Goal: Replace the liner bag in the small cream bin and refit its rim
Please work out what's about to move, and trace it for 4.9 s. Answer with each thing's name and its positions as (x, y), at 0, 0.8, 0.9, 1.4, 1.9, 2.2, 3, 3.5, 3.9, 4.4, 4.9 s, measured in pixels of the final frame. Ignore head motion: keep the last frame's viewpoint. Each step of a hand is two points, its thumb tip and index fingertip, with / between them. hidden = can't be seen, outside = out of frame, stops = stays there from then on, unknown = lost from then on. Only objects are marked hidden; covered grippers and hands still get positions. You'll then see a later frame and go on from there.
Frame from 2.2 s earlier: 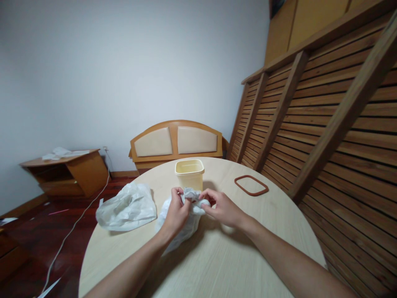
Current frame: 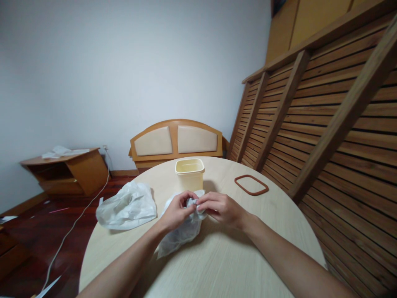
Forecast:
knotted white plastic bag: (181, 228) (185, 229) (185, 229) (185, 227) (186, 228) (185, 227) (187, 228) (187, 228) (188, 229) (192, 228) (193, 228)
left hand: (198, 206)/(198, 201) (204, 206)/(203, 203) (206, 209)/(203, 202) (202, 201)/(200, 197) (201, 198)/(197, 195) (201, 198)/(198, 196) (200, 197)/(195, 194) (199, 197)/(198, 191) (199, 200)/(201, 197) (202, 201)/(202, 199) (202, 204)/(205, 198)
right hand: (205, 209)/(198, 213) (204, 205)/(201, 204) (205, 204)/(201, 203) (202, 199)/(199, 198) (202, 198)/(202, 192) (201, 204)/(202, 193) (200, 202)/(198, 196) (199, 204)/(197, 198) (201, 198)/(199, 199) (204, 196)/(202, 195) (207, 195)/(201, 191)

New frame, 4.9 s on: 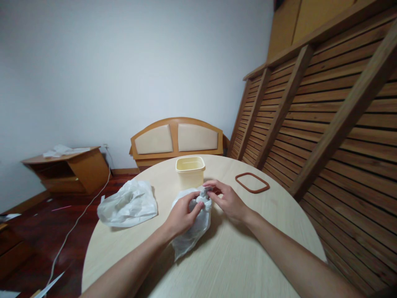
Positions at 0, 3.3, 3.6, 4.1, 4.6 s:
knotted white plastic bag: (194, 226) (217, 217) (217, 223) (221, 218) (256, 196)
left hand: (203, 202)/(206, 196) (205, 234)/(209, 204) (206, 236)/(208, 205) (183, 196)/(185, 198) (193, 221)/(196, 208)
right hand: (208, 193)/(202, 189) (216, 172)/(219, 170) (205, 199)/(200, 185) (213, 229)/(203, 198) (236, 192)/(241, 178)

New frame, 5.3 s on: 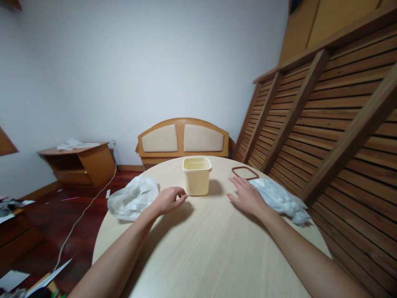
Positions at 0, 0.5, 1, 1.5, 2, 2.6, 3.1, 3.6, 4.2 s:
loose white plastic liner bag: (133, 199) (137, 198) (160, 191) (173, 186) (185, 202) (189, 206) (195, 202) (197, 204) (210, 210)
small cream bin: (197, 175) (197, 175) (197, 175) (202, 170) (204, 166) stops
left hand: (187, 196)/(185, 201) (167, 191)/(163, 190) (188, 201)/(186, 196) (199, 198)/(199, 196) (188, 194)/(193, 191) (182, 187)/(183, 189) (171, 188)/(174, 183) (186, 191)/(189, 189) (188, 186)/(191, 188)
right hand: (229, 194)/(229, 179) (216, 203)/(215, 196) (205, 205)/(201, 200) (201, 197)/(200, 187) (208, 198)/(207, 191) (200, 223)/(196, 213) (218, 207)/(215, 207) (207, 216)/(206, 202) (218, 187)/(214, 188)

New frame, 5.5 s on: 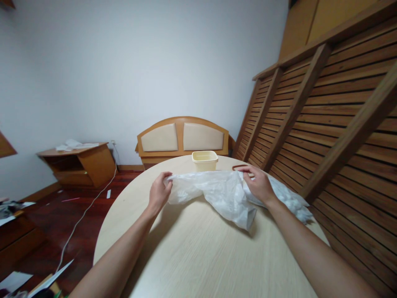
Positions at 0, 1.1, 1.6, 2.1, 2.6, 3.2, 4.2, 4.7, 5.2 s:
loose white plastic liner bag: (217, 193) (224, 206) (223, 207) (223, 207) (227, 201) (210, 187) (218, 194) (214, 201) (213, 201)
left hand: (170, 181)/(172, 175) (189, 200)/(196, 198) (200, 203)/(204, 195) (202, 198)/(204, 196) (207, 208)/(201, 185) (181, 177)/(175, 176) (194, 196)/(179, 177) (185, 179)/(176, 168) (189, 188)/(191, 174)
right hand: (244, 172)/(238, 171) (225, 192)/(219, 192) (212, 207)/(209, 200) (209, 206)/(209, 206) (224, 177)/(225, 179) (224, 204)/(217, 177) (234, 191)/(228, 183) (218, 219)/(212, 197) (219, 206)/(216, 190)

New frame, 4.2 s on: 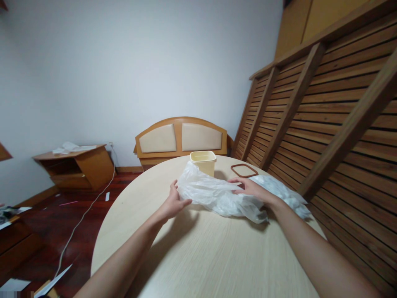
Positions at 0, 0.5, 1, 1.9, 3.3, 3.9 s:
loose white plastic liner bag: (217, 195) (213, 202) (212, 201) (211, 201) (211, 209) (208, 208)
left hand: (193, 197)/(177, 178) (183, 180)/(174, 169) (187, 189)/(189, 175) (183, 186)/(184, 182) (201, 219)/(203, 190) (197, 221)/(197, 197)
right hand: (232, 191)/(227, 183) (217, 219)/(211, 197) (218, 207)/(214, 190) (216, 211)/(215, 186) (210, 225)/(202, 195) (221, 213)/(202, 202)

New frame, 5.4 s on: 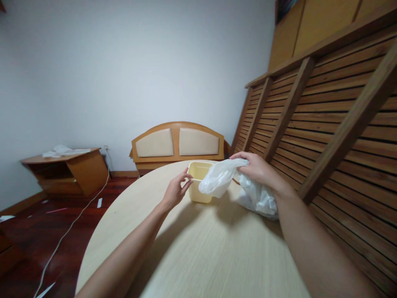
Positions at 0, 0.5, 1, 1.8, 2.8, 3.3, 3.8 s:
loose white plastic liner bag: (236, 179) (248, 178) (252, 177) (235, 193) (237, 196) (227, 185) (226, 184)
small cream bin: (200, 182) (210, 187) (211, 188) (211, 192) (210, 196) (207, 194) (207, 197)
left hand: (192, 181)/(193, 181) (199, 185)/(201, 185) (199, 186)/(201, 185) (201, 188)/(203, 187) (203, 193)/(206, 191) (197, 188)/(197, 187) (197, 189)/(196, 184)
right hand: (239, 168)/(229, 161) (245, 152)/(246, 145) (251, 152)/(250, 144) (225, 183)/(208, 177) (214, 180)/(208, 178) (219, 189)/(219, 165) (229, 185)/(221, 170)

